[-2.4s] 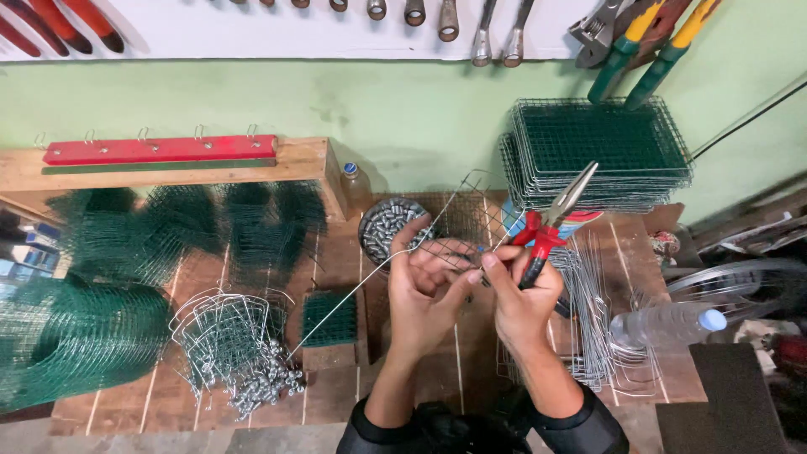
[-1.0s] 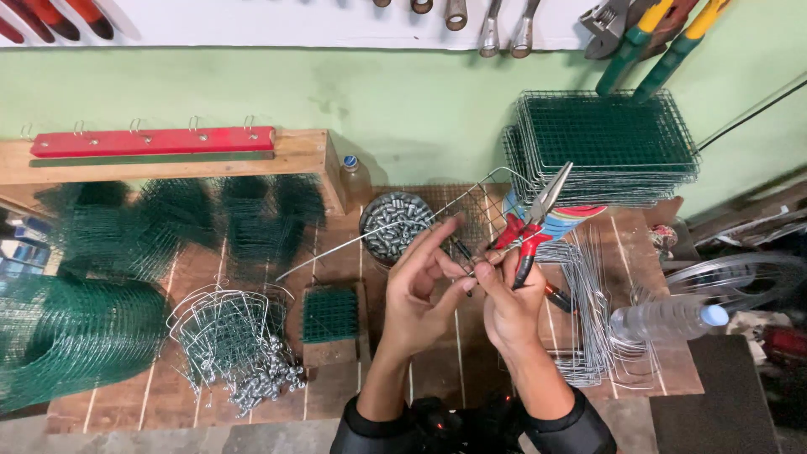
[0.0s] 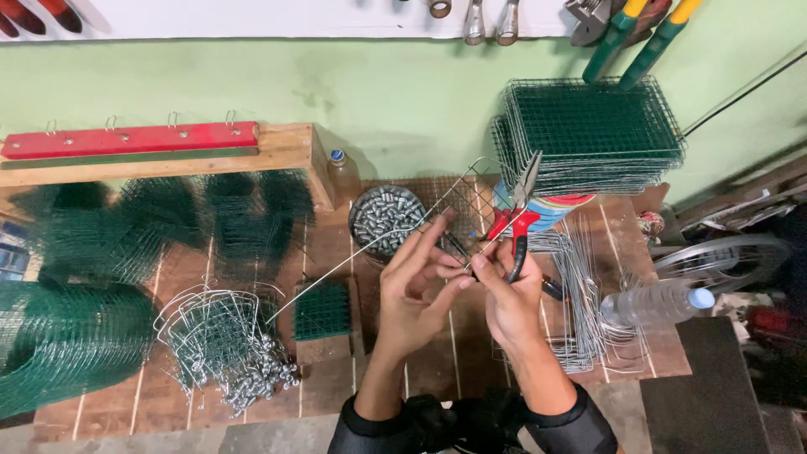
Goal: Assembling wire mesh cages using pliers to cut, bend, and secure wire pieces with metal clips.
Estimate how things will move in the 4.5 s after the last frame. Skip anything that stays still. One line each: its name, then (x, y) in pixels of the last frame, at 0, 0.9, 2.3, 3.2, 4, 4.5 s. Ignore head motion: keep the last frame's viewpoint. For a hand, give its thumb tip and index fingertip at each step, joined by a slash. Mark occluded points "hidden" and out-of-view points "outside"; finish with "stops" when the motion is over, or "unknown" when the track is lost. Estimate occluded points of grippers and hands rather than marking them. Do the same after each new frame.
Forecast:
red-handled needle-nose pliers: (517, 217) (523, 220) (515, 254) (472, 263) (433, 299) hidden
bent wire frame with mesh panel: (469, 209) (469, 215) (457, 266) (425, 263) (281, 296) (283, 293)
left hand: (468, 280)/(444, 215) (457, 287)/(447, 239) (425, 300)/(427, 309) (390, 302)/(388, 310) (267, 339)/(274, 336) (277, 345)/(291, 340)
right hand: (479, 261)/(502, 271) (475, 263)/(502, 271) (487, 293)/(512, 306) (461, 300)/(484, 308) (436, 327)/(440, 319) (325, 302)/(329, 309)

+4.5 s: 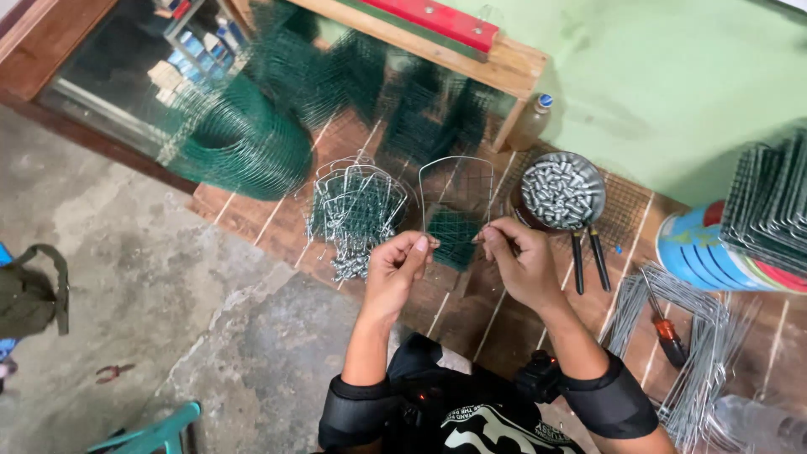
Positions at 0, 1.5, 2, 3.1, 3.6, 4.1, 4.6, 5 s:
bent wire frame with mesh panel: (455, 202) (485, 188) (483, 185) (586, 328) (652, 386) (638, 322) (676, 297) (667, 286)
orange and black screwdriver: (664, 330) (664, 330) (664, 330) (664, 330) (664, 330) (650, 351) (694, 386) (717, 396)
left hand: (425, 242)/(436, 245) (449, 226)/(447, 223) (443, 222)/(444, 226) (541, 260)/(591, 278) (653, 388)/(652, 394) (666, 322)/(679, 324) (708, 299)/(727, 293) (703, 312)/(712, 315)
right hand: (488, 231)/(482, 240) (510, 239)/(508, 239) (519, 238)/(511, 236) (658, 332)/(658, 326) (675, 387)/(682, 374) (641, 368)/(662, 351) (671, 392)/(702, 384) (695, 402)/(726, 386)

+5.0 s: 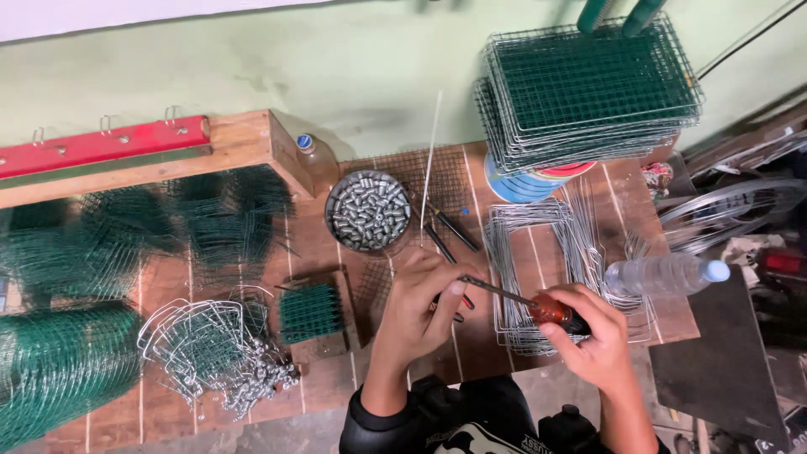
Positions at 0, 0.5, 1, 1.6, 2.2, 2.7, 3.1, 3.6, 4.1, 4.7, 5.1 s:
bent wire frame with mesh panel: (429, 277) (404, 294) (409, 311) (411, 312) (413, 319) (412, 319) (415, 322) (418, 323) (420, 321) (426, 319) (436, 321)
orange and black screwdriver: (545, 310) (538, 326) (560, 355) (560, 358) (570, 344) (566, 332) (571, 329) (578, 349) (579, 345) (575, 333) (573, 329)
left hand: (464, 282)/(475, 275) (445, 309)/(448, 311) (460, 333)/(462, 323) (462, 333)/(458, 321) (469, 335)/(458, 335) (494, 333)/(462, 334) (499, 332)/(473, 331) (495, 332)/(487, 302) (497, 328)/(488, 316) (493, 323)/(494, 316) (493, 309)/(491, 297)
right hand: (538, 322)/(550, 293) (541, 341)/(546, 308) (573, 377)/(551, 337) (576, 371)/(556, 361) (580, 360)/(566, 337) (567, 345)/(561, 320) (569, 325)/(583, 300) (588, 375)/(569, 334) (589, 363)/(575, 326) (576, 350)/(576, 312) (572, 321)/(588, 302)

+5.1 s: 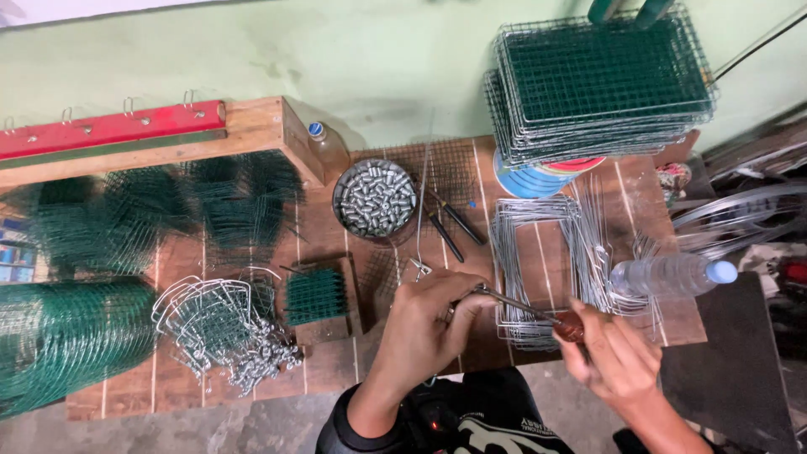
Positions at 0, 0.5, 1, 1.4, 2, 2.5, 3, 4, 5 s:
bent wire frame with mesh panel: (430, 309) (423, 309) (414, 311) (433, 308) (431, 307) (426, 304) (425, 302) (433, 300) (444, 296)
orange and black screwdriver: (569, 327) (574, 335) (570, 327) (577, 332) (579, 327) (566, 333) (576, 321) (579, 313) (597, 294)
left hand: (486, 299)/(484, 288) (479, 301)/(467, 284) (480, 297)/(468, 285) (494, 308)/(498, 305) (489, 306)/(480, 325) (483, 306)/(477, 321) (483, 309)/(477, 327) (509, 322)/(471, 323) (521, 328)/(502, 326)
right hand: (569, 319)/(586, 301) (581, 361)/(577, 317) (570, 346)/(570, 312) (581, 354)/(584, 315) (581, 343)/(582, 308) (568, 353)/(572, 311) (574, 336)/(578, 305) (581, 320)/(584, 295) (592, 284)/(614, 277)

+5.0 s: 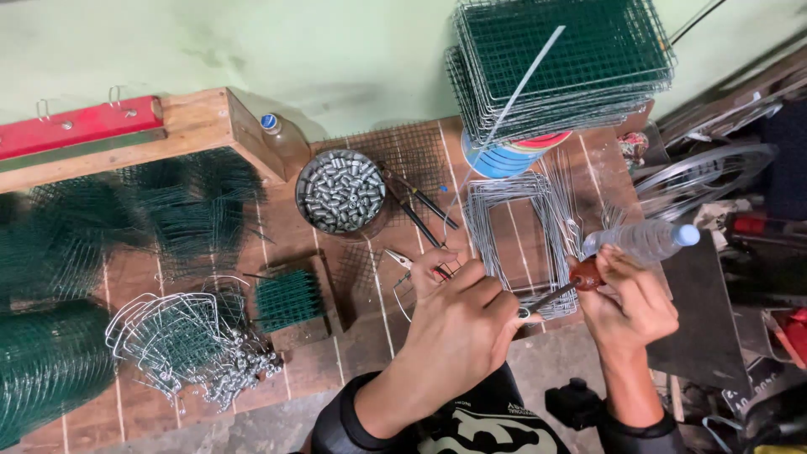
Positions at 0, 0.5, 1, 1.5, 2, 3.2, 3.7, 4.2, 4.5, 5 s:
bent wire frame with mesh panel: (436, 295) (434, 295) (442, 290) (422, 290) (424, 291) (391, 300) (383, 287) (391, 289) (396, 288) (399, 292)
orange and black screwdriver: (585, 275) (580, 277) (580, 264) (559, 271) (535, 269) (511, 273) stops
left hand: (519, 322)/(500, 321) (520, 317)/(502, 318) (522, 302)/(500, 304) (503, 296)/(507, 269) (472, 285)/(469, 242) (335, 270)/(328, 230) (358, 279)/(328, 233) (349, 267)/(340, 241) (352, 260)/(340, 239) (353, 256)/(326, 231)
right hand: (579, 265)/(602, 257) (562, 263)/(593, 270) (565, 238)/(595, 255) (544, 258)/(569, 259) (524, 282)/(539, 268) (419, 276)/(417, 272) (417, 279)/(418, 246) (411, 317)/(407, 256) (408, 324)/(399, 263) (414, 330)/(403, 273)

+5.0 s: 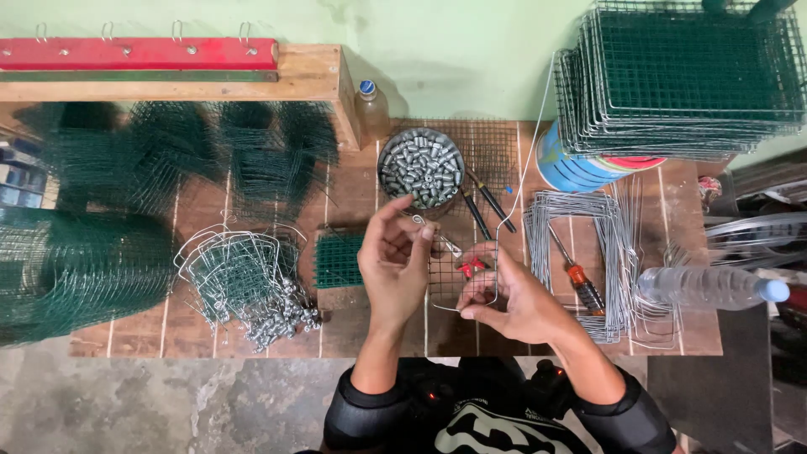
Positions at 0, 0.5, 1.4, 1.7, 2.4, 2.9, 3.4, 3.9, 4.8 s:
bent wire frame with mesh panel: (463, 274) (471, 268) (465, 274) (462, 272) (462, 273) (455, 265) (467, 272) (472, 276) (480, 263)
left hand: (429, 228)/(409, 198) (447, 235)/(454, 224) (440, 231)/(453, 228) (435, 224)/(449, 220) (422, 226)/(428, 220) (423, 224)/(403, 198) (439, 246)/(436, 239) (446, 248)/(446, 243) (452, 259)/(451, 229)
right hand: (466, 315)/(466, 257) (472, 303)/(475, 248) (466, 309)/(470, 259) (459, 305)/(467, 259) (467, 297)/(468, 272) (468, 290)/(473, 270) (474, 295)/(474, 276) (509, 240)/(501, 251) (520, 222)/(511, 230)

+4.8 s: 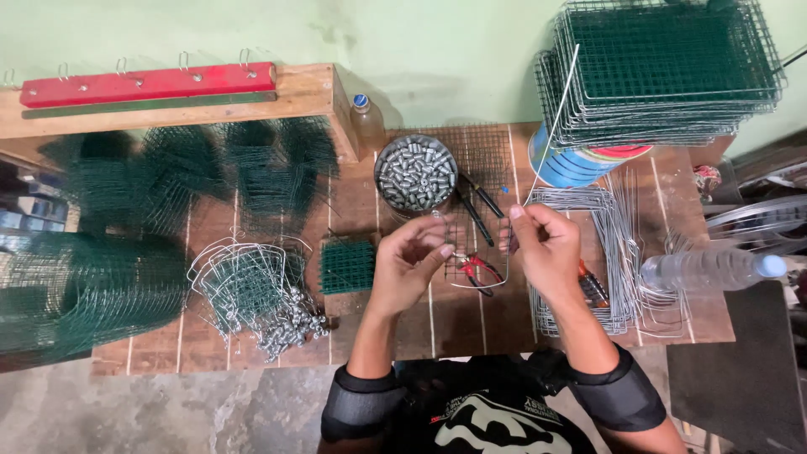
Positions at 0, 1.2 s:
bent wire frame with mesh panel: (478, 252) (511, 276)
left hand: (450, 250)/(446, 222) (463, 239)/(475, 213)
right hand: (513, 211)/(505, 220) (523, 208)/(514, 205)

